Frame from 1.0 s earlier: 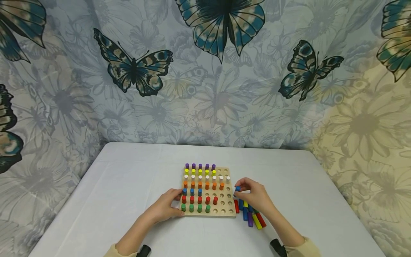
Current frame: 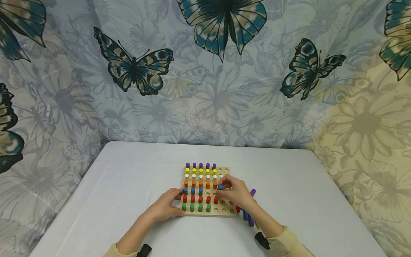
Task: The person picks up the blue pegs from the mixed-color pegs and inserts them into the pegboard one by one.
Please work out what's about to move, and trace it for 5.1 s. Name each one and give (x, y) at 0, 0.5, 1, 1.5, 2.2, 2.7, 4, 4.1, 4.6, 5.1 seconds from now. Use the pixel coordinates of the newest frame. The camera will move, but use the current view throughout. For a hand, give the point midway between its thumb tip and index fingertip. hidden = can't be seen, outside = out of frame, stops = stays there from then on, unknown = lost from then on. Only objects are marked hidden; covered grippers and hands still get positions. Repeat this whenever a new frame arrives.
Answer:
blue peg: (220, 188) (212, 189) (209, 190) stops
right hand: (223, 190) (216, 190) (212, 192) (213, 192) (219, 190) (231, 188) (254, 198) (255, 199) (255, 201) (253, 203)

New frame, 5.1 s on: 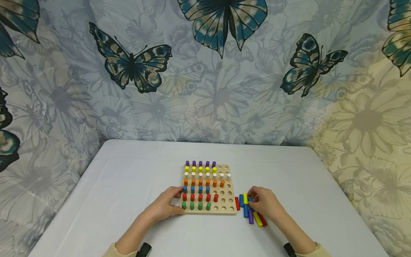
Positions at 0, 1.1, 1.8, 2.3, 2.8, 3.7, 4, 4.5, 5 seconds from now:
blue peg: (250, 201) (250, 197) (248, 193) (238, 192) (230, 191) (218, 189) stops
right hand: (253, 201) (253, 196) (251, 194) (243, 192) (235, 190) (224, 189) stops

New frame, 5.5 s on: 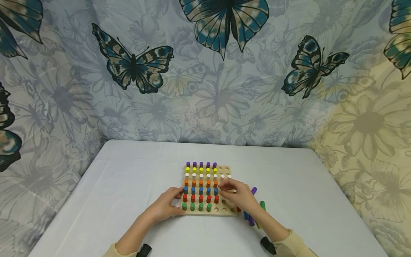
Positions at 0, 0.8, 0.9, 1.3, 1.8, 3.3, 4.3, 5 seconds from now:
blue peg: (247, 216) (247, 216) (247, 216) (247, 216) (247, 216) (247, 211) (247, 206) (246, 197)
right hand: (225, 191) (238, 190) (239, 191) (244, 193) (251, 203) (251, 209) (252, 205) (251, 199)

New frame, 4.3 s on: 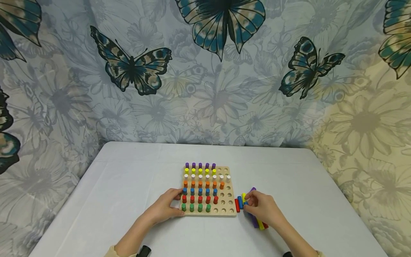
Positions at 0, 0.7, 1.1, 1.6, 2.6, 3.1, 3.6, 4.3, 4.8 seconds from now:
blue peg: (246, 206) (244, 197) (241, 196) (233, 193) (224, 192) stops
right hand: (251, 205) (250, 199) (247, 197) (239, 194) (230, 193) (229, 193) (230, 193) (237, 193) (242, 195)

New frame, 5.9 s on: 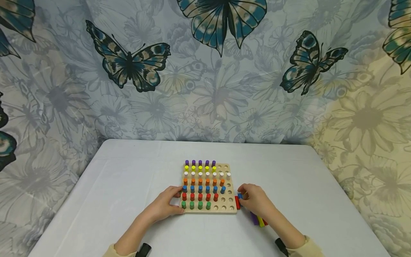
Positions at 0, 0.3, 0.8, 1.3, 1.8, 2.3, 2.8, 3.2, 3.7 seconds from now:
blue peg: (240, 197) (241, 197) (241, 197) (241, 194) (241, 192) (238, 190) (235, 189) stops
right hand: (244, 198) (244, 199) (245, 199) (245, 196) (246, 193) (245, 190) (241, 189) stops

